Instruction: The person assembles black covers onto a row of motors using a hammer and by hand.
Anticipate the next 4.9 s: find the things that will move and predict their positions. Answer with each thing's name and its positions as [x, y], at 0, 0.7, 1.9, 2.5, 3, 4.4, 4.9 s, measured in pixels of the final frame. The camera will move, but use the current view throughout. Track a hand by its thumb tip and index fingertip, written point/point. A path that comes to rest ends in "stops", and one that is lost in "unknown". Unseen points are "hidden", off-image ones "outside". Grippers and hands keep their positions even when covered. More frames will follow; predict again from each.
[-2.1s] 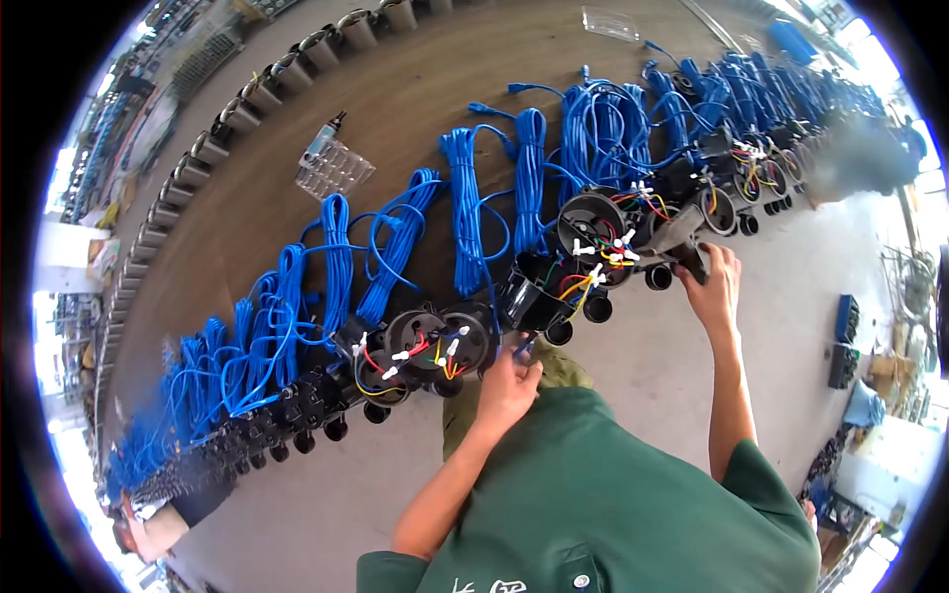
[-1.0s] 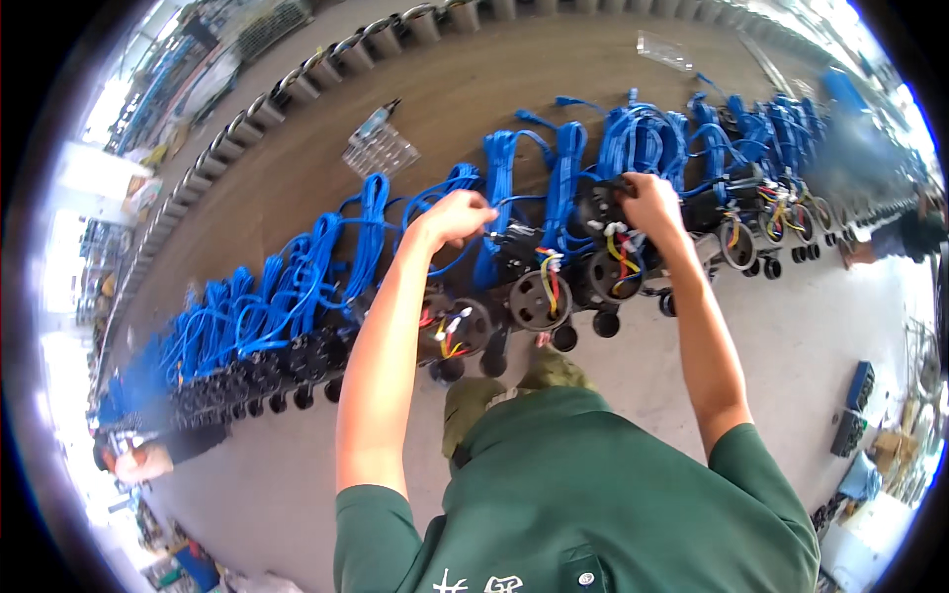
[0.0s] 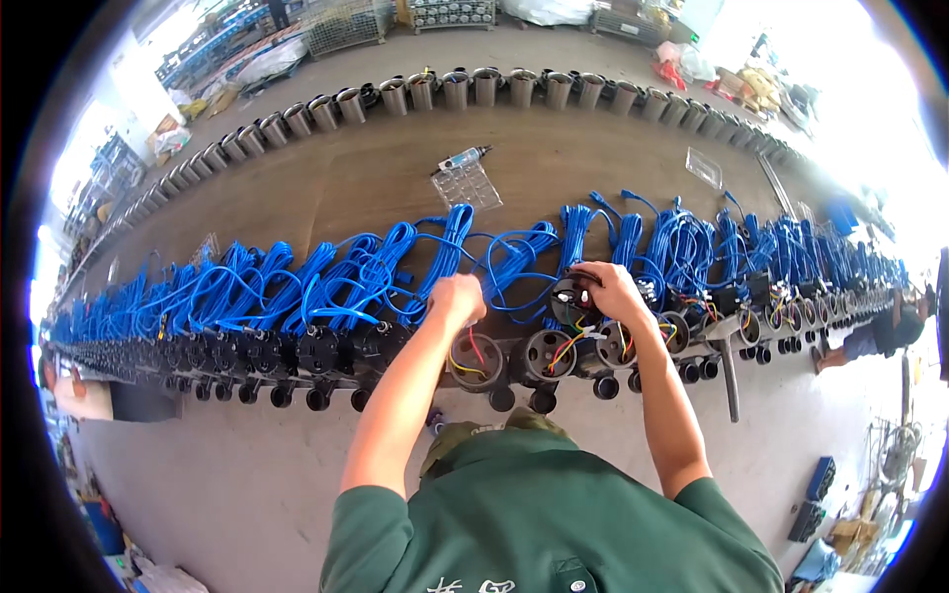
black motor cover with blue cord: [457, 314] [529, 340] [510, 333] [500, 344] [499, 344] [467, 359] [465, 359]
left hand: [469, 308]/[462, 300] [500, 355]/[529, 310] [499, 359]/[476, 335] [488, 381]/[460, 350] [488, 376]/[477, 353] [496, 407]/[495, 409] [472, 408]/[472, 400]
right hand: [583, 282]/[573, 269] [501, 281]/[480, 293] [511, 287]/[507, 293] [510, 295]/[508, 297] [506, 298]/[502, 304] [460, 339]/[463, 332] [458, 337]/[462, 329]

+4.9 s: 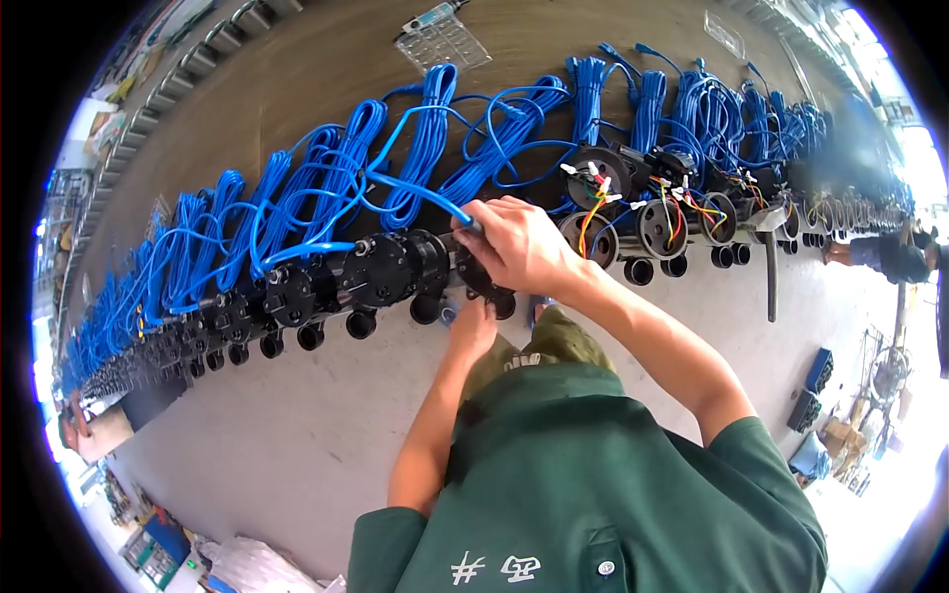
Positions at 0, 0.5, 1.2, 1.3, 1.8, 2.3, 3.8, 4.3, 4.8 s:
hammer: [771, 252] [771, 252] [773, 248] [776, 254] [610, 292] [605, 273] [537, 264] [566, 249] [614, 311]
black motor cover with blue cord: [480, 267] [495, 241] [494, 230] [491, 232] [492, 233] [472, 250] [455, 286] [467, 273] [491, 271]
left hand: [486, 304]/[483, 293] [499, 263]/[480, 225] [495, 260]/[481, 229] [494, 262]/[480, 229] [492, 265]/[479, 231] [500, 262]/[480, 232] [530, 281]/[475, 222] [525, 280]/[463, 220] [523, 308]/[504, 284]
right hand: [466, 239]/[471, 227] [594, 205]/[555, 183] [765, 264]/[772, 284] [761, 274]/[761, 295] [600, 317]/[606, 313] [580, 298]/[595, 289] [542, 303]/[556, 300] [567, 286]/[585, 297] [598, 327]/[607, 345]

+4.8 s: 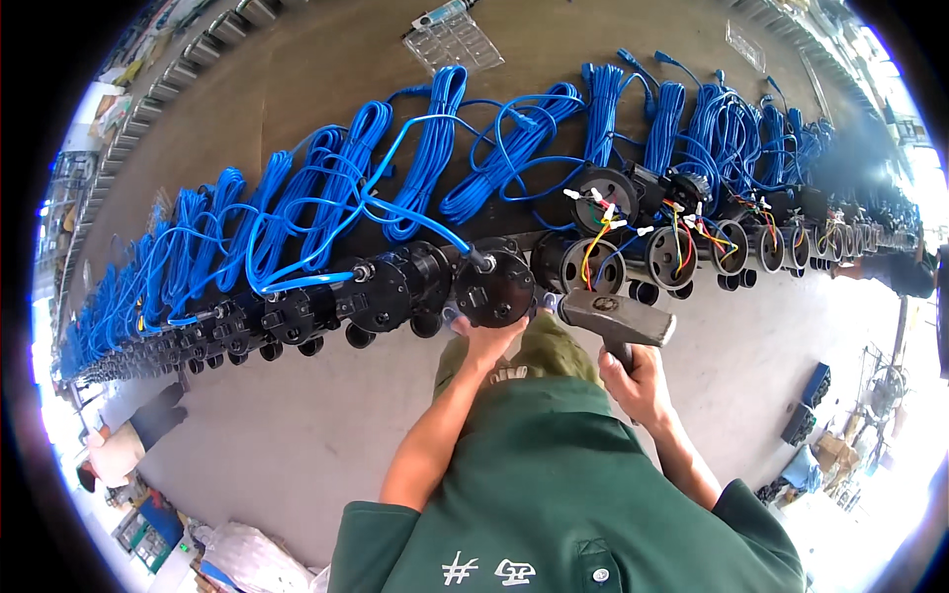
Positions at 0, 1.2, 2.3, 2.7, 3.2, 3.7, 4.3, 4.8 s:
hammer: [617, 335] [632, 317] [629, 317] [626, 327] [723, 303] [739, 248] [760, 247] [760, 247]
black motor cover with blue cord: [603, 202] [603, 202] [603, 202] [603, 202] [603, 202] [565, 191] [562, 183] [625, 201]
left hand: [525, 319]/[507, 293] [523, 310]/[507, 283] [524, 312]/[501, 288] [518, 316]/[498, 289] [549, 340]/[539, 337] [548, 183]/[559, 151] [550, 183]/[561, 170] [611, 244]/[624, 240]
right hand: [600, 354]/[608, 370] [621, 335]/[624, 362] [609, 339]/[619, 363] [605, 349]/[614, 367] [711, 319]/[730, 324] [743, 265]/[757, 242] [644, 161]/[607, 187] [627, 166]/[587, 164]

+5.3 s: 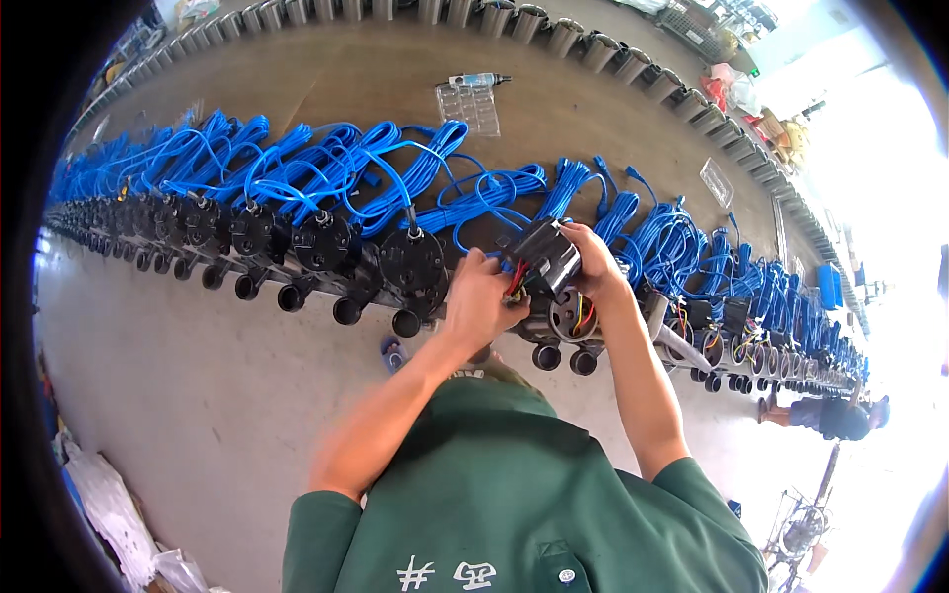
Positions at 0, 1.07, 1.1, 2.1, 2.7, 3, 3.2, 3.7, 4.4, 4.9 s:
hammer: [667, 332] [667, 332] [667, 332] [663, 344] [662, 364] [579, 355] [575, 367] [581, 314] [643, 318] [533, 316]
black motor cover with blue cord: [543, 258] [512, 290] [512, 287] [493, 307] [484, 315] [487, 315] [487, 315] [510, 300] stops
left hand: [523, 302]/[516, 291] [510, 300]/[495, 260] [514, 299]/[500, 262] [504, 300]/[500, 271] [497, 306]/[495, 274] [497, 305]/[495, 274] [500, 305]/[497, 274] [520, 304]/[503, 262] [530, 332]/[507, 267] [524, 333]/[504, 268]
right hand: [554, 234]/[547, 236] [524, 273]/[521, 264] [523, 275]/[517, 264] [691, 348]/[698, 326] [664, 388]/[673, 387] [581, 373]/[589, 376] [570, 374]/[573, 359] [576, 350]/[585, 358] [595, 349]/[603, 368] [536, 341]/[545, 360]

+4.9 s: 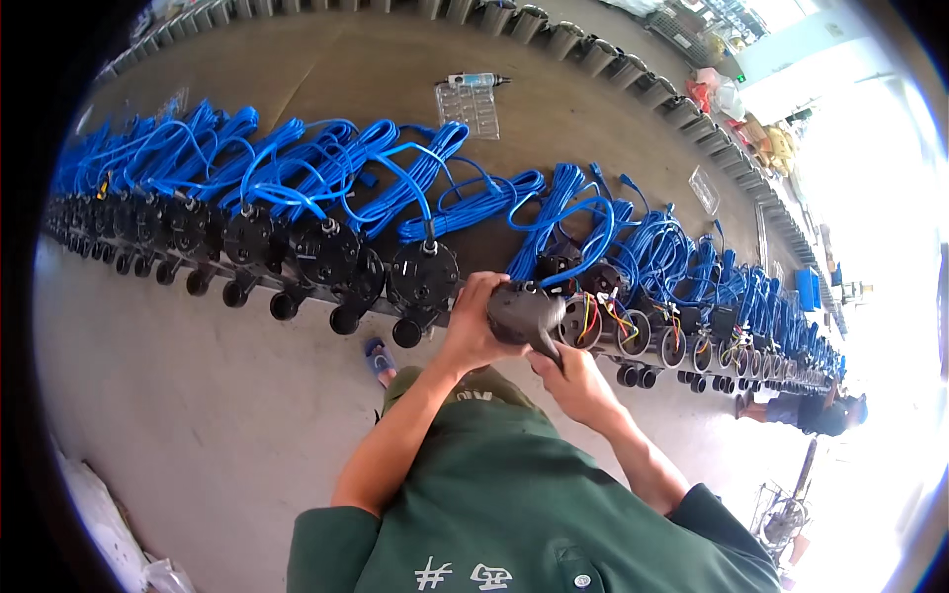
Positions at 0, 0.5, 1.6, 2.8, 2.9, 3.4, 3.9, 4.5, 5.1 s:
hammer: [534, 326] [585, 324] [614, 359] [584, 356] [598, 352] [585, 351] [588, 360] [583, 357] [526, 379]
black motor cover with blue cord: [512, 308] [507, 310] [454, 332] [472, 320] [473, 319] [469, 324] [470, 320] stops
left hand: [523, 343]/[502, 280] [516, 339]/[493, 278] [462, 362]/[454, 355] [484, 358]/[469, 335] [483, 367]/[470, 345] [474, 367]/[466, 335] [481, 360]/[466, 340] [479, 358]/[468, 342] [479, 361]/[466, 334]
right hand: [542, 353]/[549, 370] [580, 361]/[583, 382] [587, 375]/[570, 399] [570, 375]/[571, 399] [581, 370]/[580, 395] [575, 369]/[565, 398] [575, 377]/[574, 404] [563, 377]/[565, 402] [530, 392]/[542, 386]

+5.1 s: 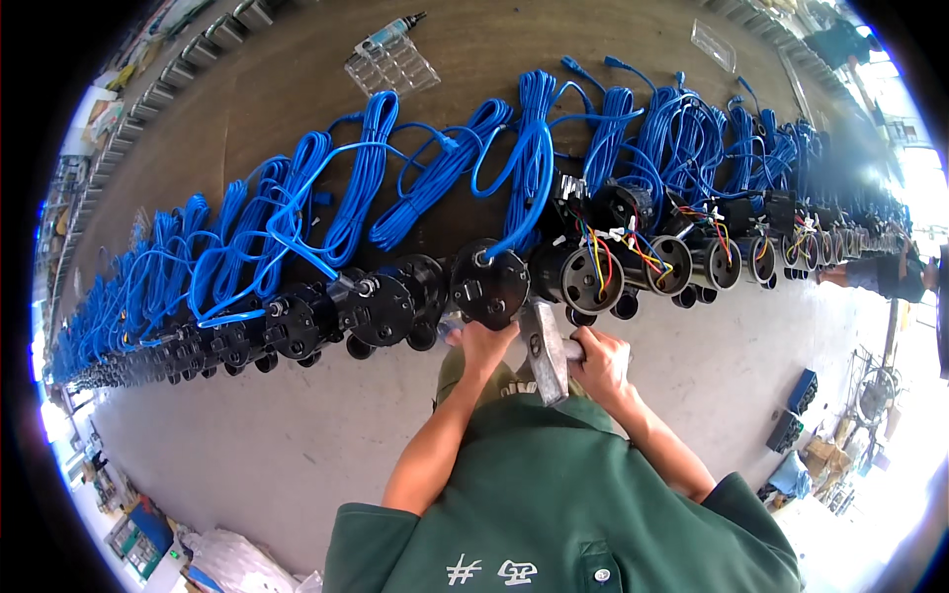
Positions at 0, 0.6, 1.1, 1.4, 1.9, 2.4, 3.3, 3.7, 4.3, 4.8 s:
hammer: [556, 351] [629, 338] [546, 321] [485, 339] [627, 331] [583, 315] [759, 285] [747, 261] [761, 272] [774, 281]
black motor cover with blue cord: [489, 283] [490, 279] [487, 281] [504, 268] [485, 288] [488, 291] [477, 285] stops
black motor cover with blue cord: [568, 205] [568, 205] [568, 205] [568, 205] [568, 205] [568, 205] [568, 205] [566, 203] [610, 189] [645, 230]
left hand: [517, 323]/[496, 298] [484, 353]/[463, 334] [530, 299]/[459, 253] [526, 292]/[457, 245] [515, 322]/[501, 319] [507, 319]/[499, 319] [524, 341]/[520, 349] [550, 198]/[557, 176] [602, 208]/[602, 184] [609, 249]/[620, 249]
right hand: [568, 359]/[579, 351] [617, 359]/[619, 367] [568, 353]/[594, 350] [520, 346]/[532, 333] [610, 367]/[617, 385] [591, 344]/[594, 375] [738, 305]/[751, 304] [747, 269]/[758, 248] [643, 150]/[604, 157] [638, 170]/[615, 200]

